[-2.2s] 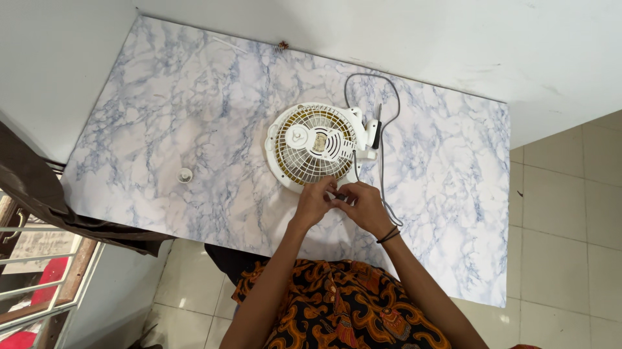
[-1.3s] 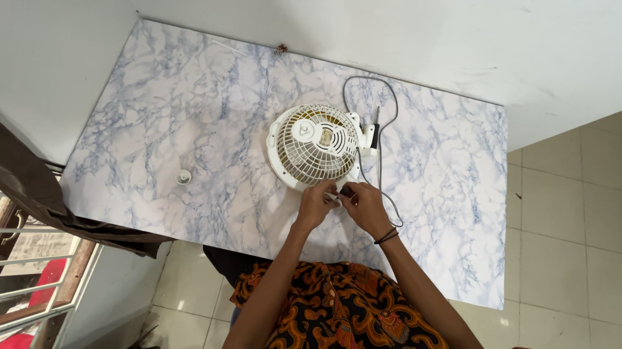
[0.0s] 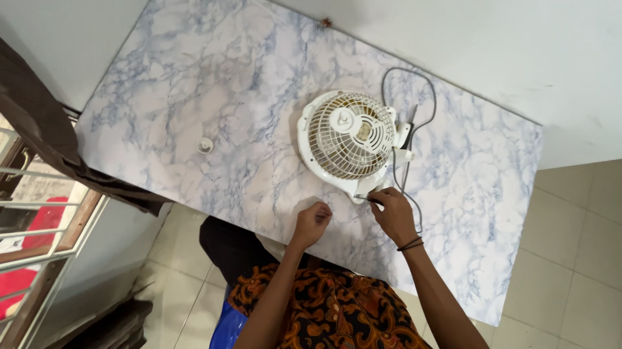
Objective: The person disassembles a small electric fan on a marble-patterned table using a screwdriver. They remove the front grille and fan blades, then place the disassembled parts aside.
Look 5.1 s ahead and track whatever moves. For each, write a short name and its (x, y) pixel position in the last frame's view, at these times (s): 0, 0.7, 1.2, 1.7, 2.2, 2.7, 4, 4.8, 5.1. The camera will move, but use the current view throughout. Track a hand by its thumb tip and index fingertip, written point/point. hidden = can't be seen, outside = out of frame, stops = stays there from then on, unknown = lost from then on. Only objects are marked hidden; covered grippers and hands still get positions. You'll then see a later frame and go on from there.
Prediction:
black-handled screwdriver: (372, 200) (376, 202) (376, 201) (376, 200) (375, 199) (374, 201) (372, 213) (362, 207) (364, 206)
left hand: (330, 217)/(329, 212) (332, 219)/(330, 213) (334, 218)/(330, 211) (333, 217)/(330, 209) (332, 215)/(330, 208) (332, 213)/(329, 208) (348, 194)/(352, 189) (347, 186)/(352, 181) (342, 183)/(352, 181)
right hand: (371, 203)/(370, 196) (372, 203)/(374, 199) (371, 201)/(373, 197) (372, 200)/(373, 197) (372, 200)/(373, 196) (368, 201)/(370, 194) (369, 215)/(370, 211) (358, 210)/(364, 206) (360, 209)/(367, 206)

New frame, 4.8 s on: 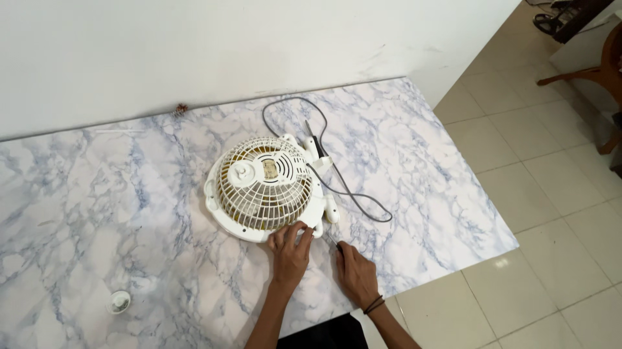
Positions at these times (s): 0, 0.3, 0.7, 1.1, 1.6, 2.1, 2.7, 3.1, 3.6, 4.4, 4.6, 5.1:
black-handled screwdriver: (339, 247) (340, 245) (343, 245) (349, 241) (353, 233) (347, 219) (348, 209) (346, 202) (345, 214) (322, 230) (320, 227) (319, 235)
small round white cap holding screws: (120, 302) (120, 302) (120, 302) (120, 302) (120, 302) (120, 302) (120, 302) (120, 302) (120, 302) (89, 306) (82, 307) (153, 280)
left hand: (310, 239)/(311, 230) (304, 240)/(312, 230) (307, 240)/(311, 231) (308, 242)/(313, 232) (311, 243)/(317, 234) (317, 239)/(317, 233) (315, 233)/(311, 228) (309, 237)/(304, 231) (307, 256)/(310, 251) (93, 299)/(102, 293) (64, 305)/(63, 302) (211, 242)/(208, 243)
right hand: (338, 254)/(340, 245) (339, 252)/(342, 243) (342, 252)/(344, 244) (346, 245)/(346, 241) (350, 236)/(347, 232) (342, 221)/(346, 217) (348, 213)/(345, 212) (345, 206)/(343, 206) (342, 220)/(346, 220) (310, 235)/(311, 224) (308, 232)/(307, 220) (307, 241)/(307, 230)

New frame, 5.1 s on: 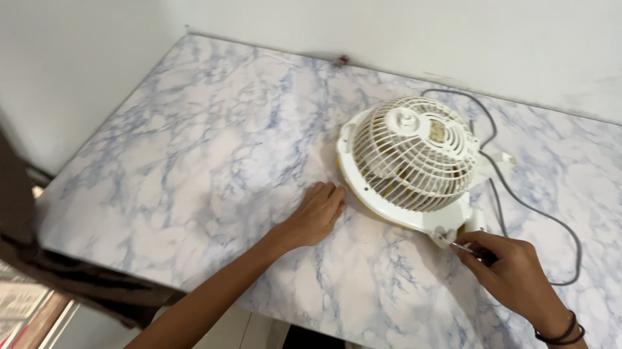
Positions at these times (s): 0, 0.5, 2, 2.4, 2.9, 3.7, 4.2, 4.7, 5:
small white electric fan: (409, 162) (409, 162) (410, 162) (430, 171) (434, 169) (459, 164) stops
black-handled screwdriver: (478, 254) (509, 247) (499, 215) (541, 229) (539, 245) (509, 235) (496, 230) (492, 226) (480, 223)
small round white cap holding screws: (278, 215) (343, 224) stops
left hand: (342, 206)/(338, 206) (347, 213)/(347, 208) (362, 126)/(367, 118) (370, 143)/(373, 128) (370, 153)/(371, 141) (409, 211)/(400, 146) (413, 230)/(420, 225) (412, 230)/(433, 215) (412, 232)/(432, 217)
right hand: (458, 254)/(461, 242) (487, 252)/(485, 237) (511, 236)/(489, 213) (527, 232)/(526, 220) (530, 251)/(526, 241) (494, 239)/(498, 227) (479, 236)/(487, 222) (469, 231)/(477, 220) (461, 222)/(465, 217)

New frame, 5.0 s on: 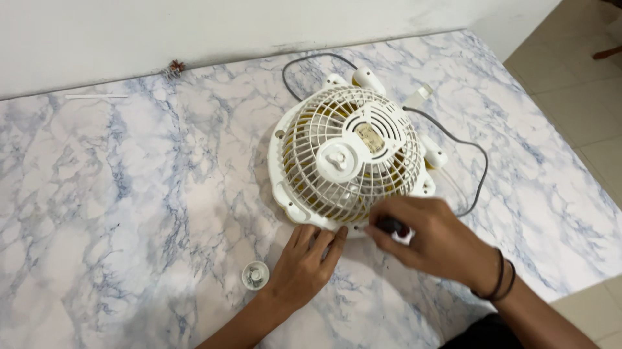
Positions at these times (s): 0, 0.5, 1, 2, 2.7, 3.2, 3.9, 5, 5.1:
black-handled screwdriver: (387, 226) (389, 223) (383, 221) (371, 224) (372, 231) (359, 228) (362, 234) stops
left hand: (330, 253)/(342, 228) (332, 240)/(334, 231) (333, 239)/(334, 230) (333, 241)/(335, 235) (332, 249)/(338, 237) (330, 249)/(332, 237) (330, 250)/(332, 236) (360, 243)/(366, 190) (363, 244)/(366, 192)
right hand: (369, 234)/(371, 225) (378, 234)/(376, 217) (373, 233)/(370, 214) (361, 226)/(380, 219) (369, 246)/(380, 223) (369, 238)/(364, 230) (374, 253)/(368, 227) (366, 248)/(374, 238) (369, 245)/(375, 240)

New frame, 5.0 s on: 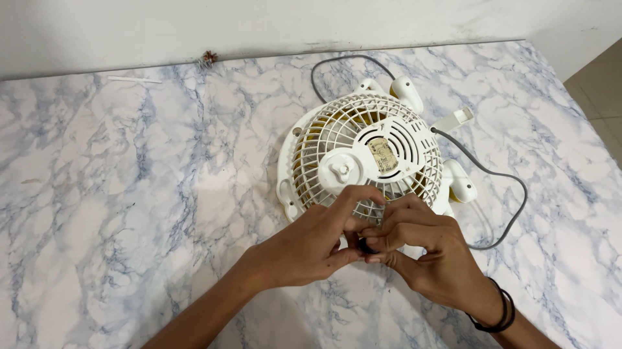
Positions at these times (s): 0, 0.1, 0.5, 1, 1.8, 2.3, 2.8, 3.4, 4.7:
black-handled screwdriver: (365, 246) (366, 246) (363, 243) (366, 243) (370, 243) (372, 238) (368, 232) (367, 233) (361, 234)
left hand: (363, 254)/(376, 198) (366, 255)/(375, 201) (377, 265)/(363, 218) (380, 263)/(367, 217) (377, 259)/(362, 220) (373, 251)/(367, 215) (368, 249)/(356, 217) (359, 246)/(352, 225) (364, 242)/(366, 198)
right hand: (369, 260)/(378, 251) (373, 257)/(379, 253) (378, 270)/(365, 254) (376, 258)/(372, 240) (371, 262)/(380, 238) (390, 252)/(373, 237) (374, 249)/(379, 228) (374, 248)/(370, 223) (380, 235)/(359, 228)

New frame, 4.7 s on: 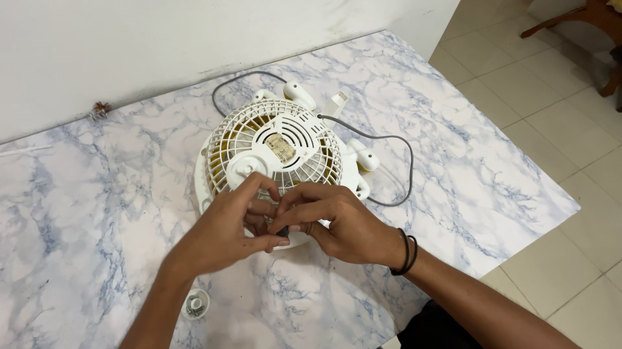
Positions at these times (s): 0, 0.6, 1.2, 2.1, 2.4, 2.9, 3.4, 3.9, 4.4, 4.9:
black-handled screwdriver: (282, 232) (283, 227) (292, 228) (289, 234) (290, 234) (291, 231) (291, 232) (292, 230) (298, 223) (298, 214)
left hand: (288, 239)/(280, 198) (301, 239)/(281, 208) (303, 243)/(281, 207) (291, 246)/(284, 209) (300, 247)/(280, 213) (302, 245)/(280, 207) (300, 245)/(279, 209) (295, 245)/(278, 209) (298, 245)/(280, 214) (282, 229)/(262, 220)
right hand: (298, 228)/(276, 227) (281, 244)/(285, 219) (294, 260)/(283, 225) (296, 250)/(279, 226) (286, 259)/(275, 225) (290, 253)/(273, 227) (289, 253)/(274, 226) (292, 250)/(270, 221) (291, 240)/(276, 215) (302, 211)/(285, 177)

